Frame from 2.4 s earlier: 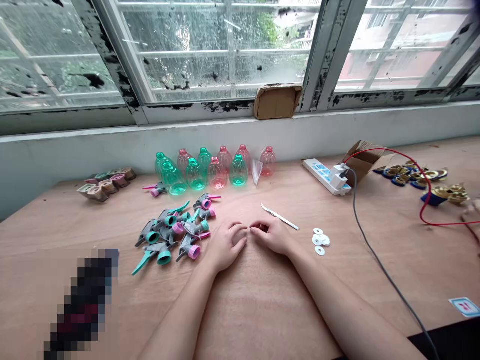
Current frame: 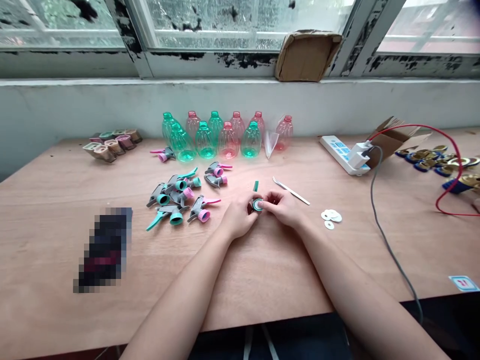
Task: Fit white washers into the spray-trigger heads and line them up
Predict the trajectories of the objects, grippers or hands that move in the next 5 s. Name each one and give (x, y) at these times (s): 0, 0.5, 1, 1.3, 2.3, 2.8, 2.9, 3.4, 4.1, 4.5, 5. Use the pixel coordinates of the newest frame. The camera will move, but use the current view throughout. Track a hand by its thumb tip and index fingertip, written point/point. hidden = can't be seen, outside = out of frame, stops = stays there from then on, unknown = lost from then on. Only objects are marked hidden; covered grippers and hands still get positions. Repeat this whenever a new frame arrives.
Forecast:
green and grey spray-trigger head: (256, 202) (255, 199) (251, 202) (251, 201) (251, 199) (250, 196) (251, 194) (275, 170) stops
pink and grey spray-trigger head: (216, 180) (216, 180) (216, 180) (216, 180) (216, 180) (216, 180) (216, 180) (216, 180) (219, 174) (219, 167) (265, 209)
metal tweezers: (291, 191) (291, 191) (291, 191) (291, 191) (291, 191) (281, 184) (280, 187) (297, 175) (305, 184) stops
white washer: (257, 205) (257, 202) (254, 204) (254, 203) (254, 201) (252, 199) (252, 195) (276, 172) stops
left hand: (257, 211)/(265, 200) (257, 208)/(261, 193) (255, 208)/(262, 201) (255, 208)/(262, 200) (254, 206)/(258, 191) (253, 205)/(257, 197) (253, 202)/(256, 193) (276, 178)/(278, 169) (217, 177)/(218, 168) (216, 177)/(223, 167) (262, 217)/(270, 209)
right hand: (258, 203)/(265, 206) (259, 201)/(265, 201) (260, 204)/(257, 203) (260, 203)/(256, 203) (257, 203)/(256, 190) (288, 190)/(287, 190) (286, 196)/(285, 197) (293, 184)/(295, 187) (272, 188)/(271, 193) (297, 188)/(293, 190) (326, 213)/(320, 209)

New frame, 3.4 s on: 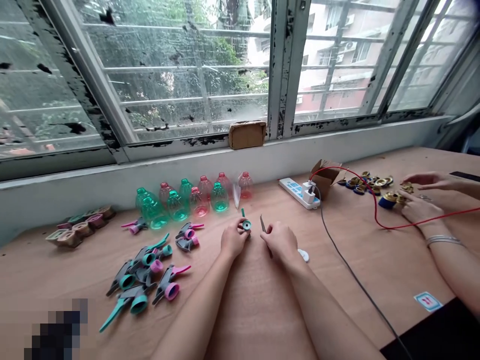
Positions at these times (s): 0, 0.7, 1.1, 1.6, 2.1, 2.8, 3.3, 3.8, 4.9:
pink and grey spray-trigger head: (187, 243) (192, 242) (189, 237) (235, 273) (229, 270) (229, 269) (228, 269) (226, 271) (226, 266)
metal tweezers: (263, 226) (265, 237) stops
white washer: hidden hidden hidden hidden hidden hidden (309, 261) (231, 270) (231, 268)
left hand: (248, 231)/(248, 222) (191, 244)/(193, 234) (189, 246)/(196, 233) (237, 281)/(243, 268) (234, 275)/(238, 265) (234, 274)/(238, 265) (233, 275)/(239, 267) (234, 275)/(238, 268) (233, 273)/(237, 264)
right hand: (264, 234)/(268, 237) (242, 245)/(243, 250) (263, 240)/(262, 242) (299, 258)/(294, 254) (295, 262)/(294, 264) (301, 260)/(304, 260) (304, 274)/(306, 274) (226, 271)/(232, 266) (235, 265)/(232, 265)

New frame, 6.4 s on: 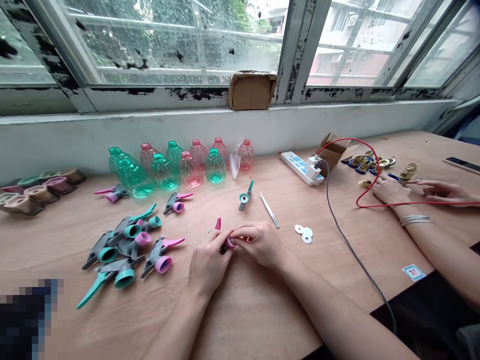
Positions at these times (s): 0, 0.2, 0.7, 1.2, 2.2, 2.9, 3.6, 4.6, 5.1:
pink and grey spray-trigger head: (227, 241) (226, 242) (226, 242) (215, 231) (238, 198) stops
pink and grey spray-trigger head: (175, 203) (175, 203) (175, 203) (175, 203) (175, 203) (179, 200) (203, 218) (227, 242) (225, 243)
white washer: (229, 242) (229, 243) (228, 243) (217, 232) (238, 199) stops
white washer: hidden hidden hidden hidden hidden hidden (298, 227) (229, 245) (227, 245)
left hand: (230, 246)/(236, 231) (230, 246)/(235, 232) (228, 247)/(235, 232) (221, 235)/(217, 221) (241, 204)/(243, 196) (180, 201)/(186, 197) (208, 225)/(206, 210) (229, 251)/(235, 239) (228, 250)/(233, 239)
right hand: (233, 241)/(227, 242) (231, 241)/(227, 242) (231, 241)/(226, 244) (242, 222)/(244, 229) (247, 203)/(242, 196) (288, 207)/(287, 206) (302, 232)/(295, 229) (227, 243)/(233, 240) (231, 244)/(227, 244)

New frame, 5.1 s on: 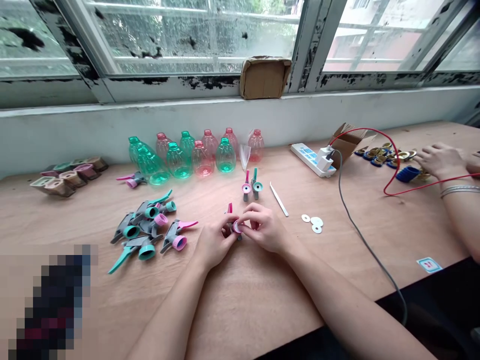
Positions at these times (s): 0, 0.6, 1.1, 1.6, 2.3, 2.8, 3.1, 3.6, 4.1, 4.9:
pink and grey spray-trigger head: (235, 226) (234, 223) (234, 225) (232, 223) (230, 184) (240, 185) stops
pink and grey spray-trigger head: (175, 236) (175, 236) (175, 236) (175, 236) (175, 236) (175, 236) (175, 236) (188, 228) (230, 241) (233, 243)
white washer: (237, 227) (236, 224) (237, 226) (235, 224) (230, 185) (239, 186) stops
white washer: (305, 218) (305, 218) (305, 218) (305, 218) (305, 218) (305, 218) (305, 217) (304, 216) (284, 223) (238, 239)
left hand: (237, 232)/(242, 222) (238, 230)/(243, 223) (237, 231)/(242, 222) (235, 229)/(241, 220) (235, 188)/(233, 178) (246, 194)/(244, 182) (242, 193)/(236, 176) (188, 233)/(196, 230) (226, 222)/(228, 219) (231, 229)/(233, 226)
right hand: (240, 227)/(237, 226) (240, 225)/(234, 225) (241, 225)/(235, 225) (238, 224)/(233, 225) (236, 226)/(237, 228) (237, 226)/(237, 223) (265, 206)/(266, 207) (308, 222)/(301, 215) (297, 223)/(300, 215) (237, 241)/(244, 236)

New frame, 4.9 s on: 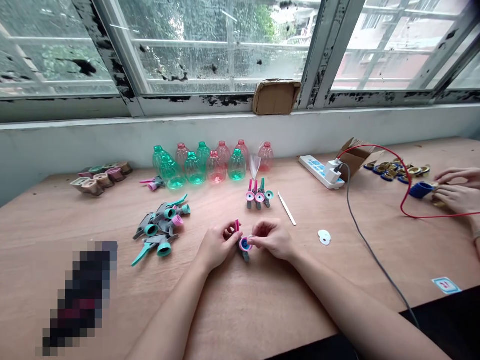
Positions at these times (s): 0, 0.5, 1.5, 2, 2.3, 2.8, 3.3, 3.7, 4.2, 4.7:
pink and grey spray-trigger head: (245, 244) (243, 245) (238, 238) (240, 238) (239, 237) (239, 232) (237, 193) (240, 192) (239, 196) (239, 196)
green and grey spray-trigger head: (166, 211) (166, 211) (166, 211) (166, 211) (166, 211) (166, 211) (166, 211) (166, 211) (162, 203) (157, 195)
white washer: (249, 241) (245, 245) (242, 240) (243, 239) (242, 240) (240, 233) (237, 193) (240, 193) stops
left hand: (242, 232)/(243, 230) (245, 233)/(244, 223) (244, 245)/(246, 242) (243, 244)/(247, 241) (242, 244)/(248, 239) (242, 237)/(243, 235) (244, 200)/(241, 195) (244, 202)/(241, 190) (178, 202)/(181, 195) (167, 200)/(166, 193)
right hand: (248, 242)/(254, 239) (243, 248)/(245, 246) (247, 241)/(242, 241) (246, 240)/(243, 240) (245, 239)/(243, 240) (251, 230)/(250, 236) (245, 241)/(246, 248) (245, 240)/(248, 247) (242, 251)/(245, 253) (251, 245)/(254, 248)

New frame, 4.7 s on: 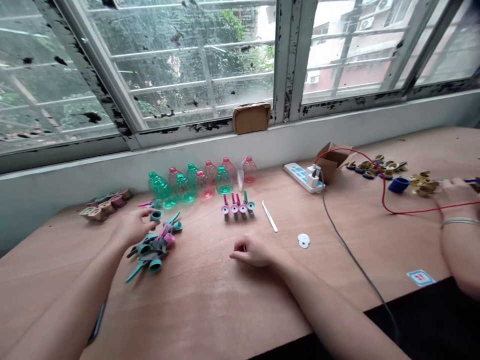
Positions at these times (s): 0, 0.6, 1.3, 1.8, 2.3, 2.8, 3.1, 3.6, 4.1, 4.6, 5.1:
green and grey spray-trigger head: (153, 216) (199, 224) (205, 231) (219, 240) (223, 241) (226, 243) stops
white washer: hidden (303, 239) (288, 232) (234, 238) (229, 240) (228, 244) stops
left hand: (161, 220)/(161, 213) (209, 227)/(207, 223) (213, 236)/(213, 229) (222, 247)/(227, 241) (225, 248)/(231, 242) (228, 250)/(236, 240) stops
right hand: (233, 254)/(238, 257) (300, 233)/(314, 242) (281, 234)/(289, 233) (231, 236)/(234, 234) (230, 238)/(231, 239) (229, 240)/(228, 239) (229, 246)/(228, 245) stops

